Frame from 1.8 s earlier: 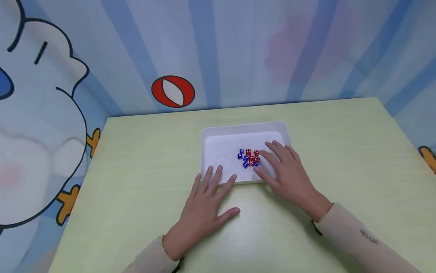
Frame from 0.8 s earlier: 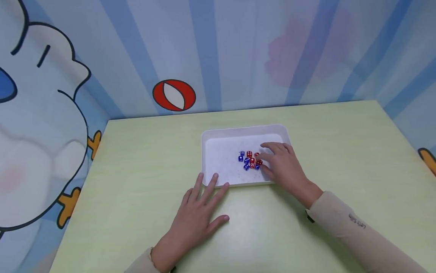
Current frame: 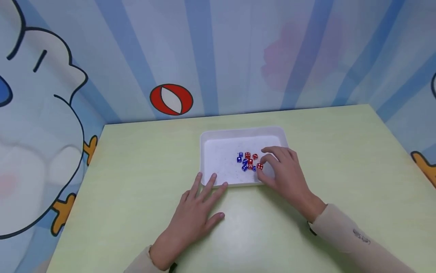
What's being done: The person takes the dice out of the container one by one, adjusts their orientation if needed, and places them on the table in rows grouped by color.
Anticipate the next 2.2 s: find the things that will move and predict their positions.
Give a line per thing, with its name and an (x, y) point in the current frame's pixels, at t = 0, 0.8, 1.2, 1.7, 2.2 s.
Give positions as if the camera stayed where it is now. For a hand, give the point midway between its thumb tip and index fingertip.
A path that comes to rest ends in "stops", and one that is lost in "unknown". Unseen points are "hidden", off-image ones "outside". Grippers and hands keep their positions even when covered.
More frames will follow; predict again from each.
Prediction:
red die: (260, 166) (233, 201) stops
right hand: (256, 166) (232, 198) (230, 202) (231, 186) (250, 157)

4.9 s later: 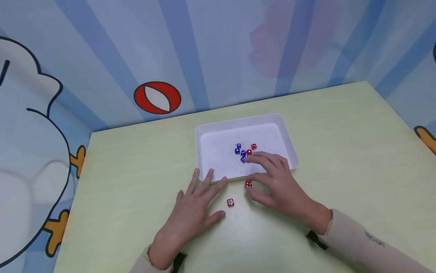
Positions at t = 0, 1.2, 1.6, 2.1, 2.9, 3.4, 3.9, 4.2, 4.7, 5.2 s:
red die: (249, 184) (245, 199) stops
red die: (250, 157) (250, 157) (250, 157) (250, 157) (250, 156) (251, 155) (260, 166) (260, 185) (261, 194) (261, 195)
right hand: (246, 182) (237, 184) (246, 167) (250, 154) (247, 156) (248, 156) (257, 167) (257, 182) (257, 191) (254, 188)

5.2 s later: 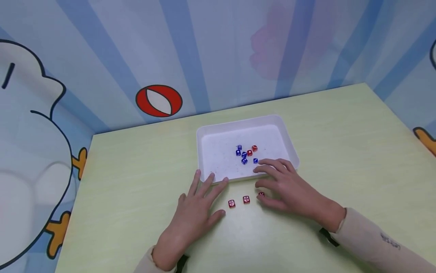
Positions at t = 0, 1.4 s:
right hand: (254, 189) (252, 149)

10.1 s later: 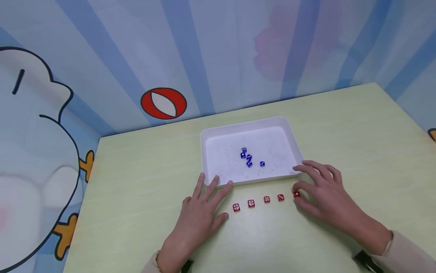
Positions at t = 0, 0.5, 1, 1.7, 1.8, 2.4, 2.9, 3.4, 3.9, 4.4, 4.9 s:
blue die: (262, 164) (262, 164) (262, 164) (262, 164) (262, 163) (263, 160) (254, 173) (241, 206) (240, 221) stops
right hand: (289, 191) (278, 183) (271, 171) (259, 160) (258, 161) (259, 159) (251, 171) (238, 202) (237, 216) (234, 218) (245, 194)

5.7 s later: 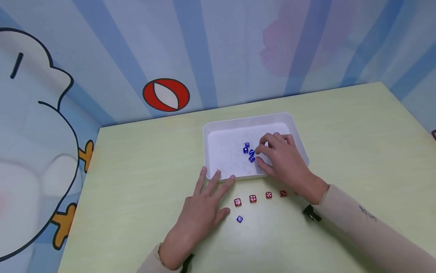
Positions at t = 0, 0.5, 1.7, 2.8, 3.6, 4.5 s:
blue die: (251, 159) (252, 160) (262, 164) (255, 213) stops
right hand: (254, 156) (249, 158) (260, 163) (252, 208) (250, 193) (255, 159)

